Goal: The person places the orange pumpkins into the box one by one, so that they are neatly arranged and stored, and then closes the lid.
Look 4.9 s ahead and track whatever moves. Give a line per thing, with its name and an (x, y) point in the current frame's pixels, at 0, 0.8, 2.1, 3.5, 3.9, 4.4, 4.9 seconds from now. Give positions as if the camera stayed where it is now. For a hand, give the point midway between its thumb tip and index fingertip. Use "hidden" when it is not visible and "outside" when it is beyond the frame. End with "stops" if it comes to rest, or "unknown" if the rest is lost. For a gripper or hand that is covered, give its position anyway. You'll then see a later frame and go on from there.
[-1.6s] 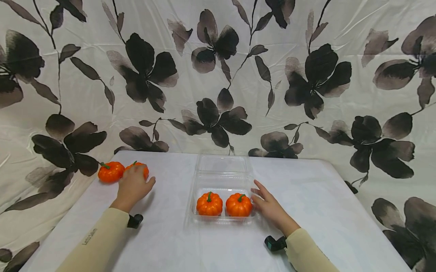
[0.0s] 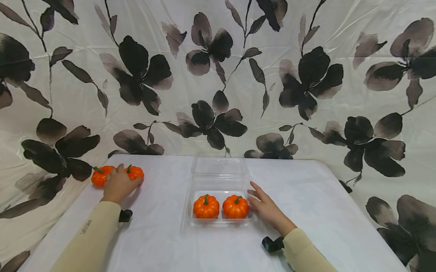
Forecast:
orange pumpkin: (134, 175) (134, 175) (136, 172) (155, 175) (158, 173) (167, 173) (174, 172)
left hand: (126, 172) (128, 175) (134, 169) (147, 164) (149, 161) (160, 161) (169, 162)

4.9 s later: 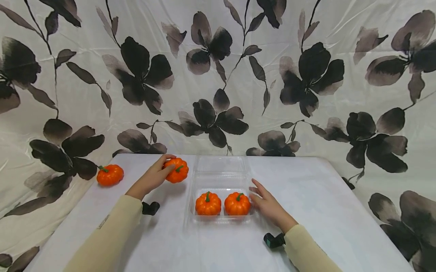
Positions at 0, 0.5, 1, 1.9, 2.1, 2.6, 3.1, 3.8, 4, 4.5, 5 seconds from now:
orange pumpkin: (176, 170) (182, 170) (190, 170) (200, 175) (201, 176) (204, 180) (207, 181) (208, 184) stops
left hand: (171, 161) (178, 161) (187, 162) (199, 169) (200, 171) (202, 174) (204, 177) (205, 181) (205, 181) (203, 180) (197, 177)

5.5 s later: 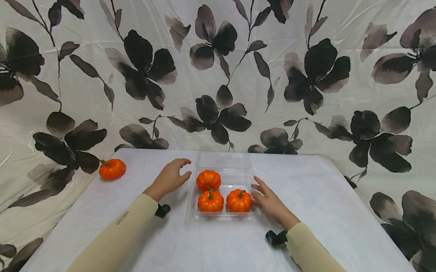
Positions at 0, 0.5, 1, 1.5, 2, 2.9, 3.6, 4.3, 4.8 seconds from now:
left hand: (186, 167) (169, 166) (153, 163) (136, 164) (124, 164) (112, 163) (106, 163) stops

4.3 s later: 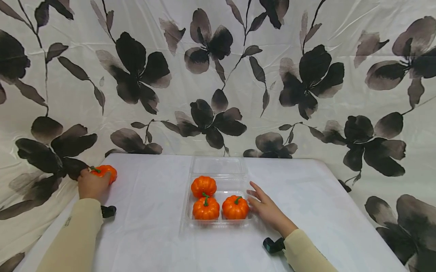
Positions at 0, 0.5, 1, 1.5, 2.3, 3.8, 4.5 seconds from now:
orange pumpkin: (104, 175) (105, 174) (108, 170) (114, 168) (128, 165) (152, 168) (165, 170)
left hand: (92, 172) (94, 171) (99, 166) (107, 161) (122, 157) (147, 162) (158, 160)

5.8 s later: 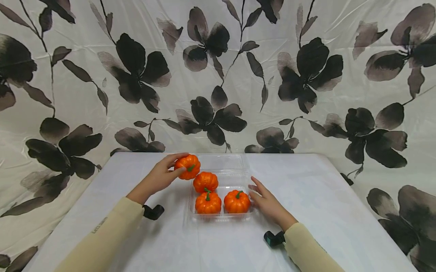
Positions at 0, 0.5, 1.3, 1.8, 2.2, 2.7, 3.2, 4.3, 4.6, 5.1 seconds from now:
orange pumpkin: (187, 167) (196, 167) (215, 169) (226, 171) (229, 173) (231, 176) (232, 178) (235, 182) stops
left hand: (182, 161) (191, 163) (210, 166) (222, 168) (225, 170) (228, 172) (229, 176) (229, 179) (228, 174) (219, 167)

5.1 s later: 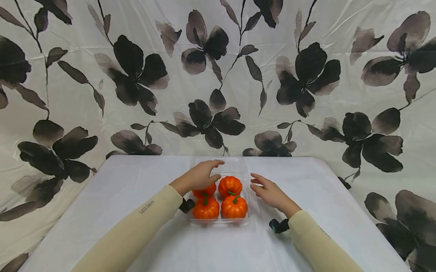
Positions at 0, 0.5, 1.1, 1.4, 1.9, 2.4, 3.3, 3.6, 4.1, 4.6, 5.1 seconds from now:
clear plastic box lid: (217, 165) (217, 165) (217, 165) (217, 165) (217, 165) (218, 165) (218, 163) (218, 161) (219, 153) stops
left hand: (217, 170) (205, 164) (192, 162) (188, 162) (185, 162) (184, 167) (185, 166) (185, 164) (185, 160) (184, 150) (183, 145)
right hand: (243, 179) (243, 176) (241, 171) (241, 169) (241, 168) (240, 167) (240, 167) (240, 167) (241, 163) (242, 155) (245, 146)

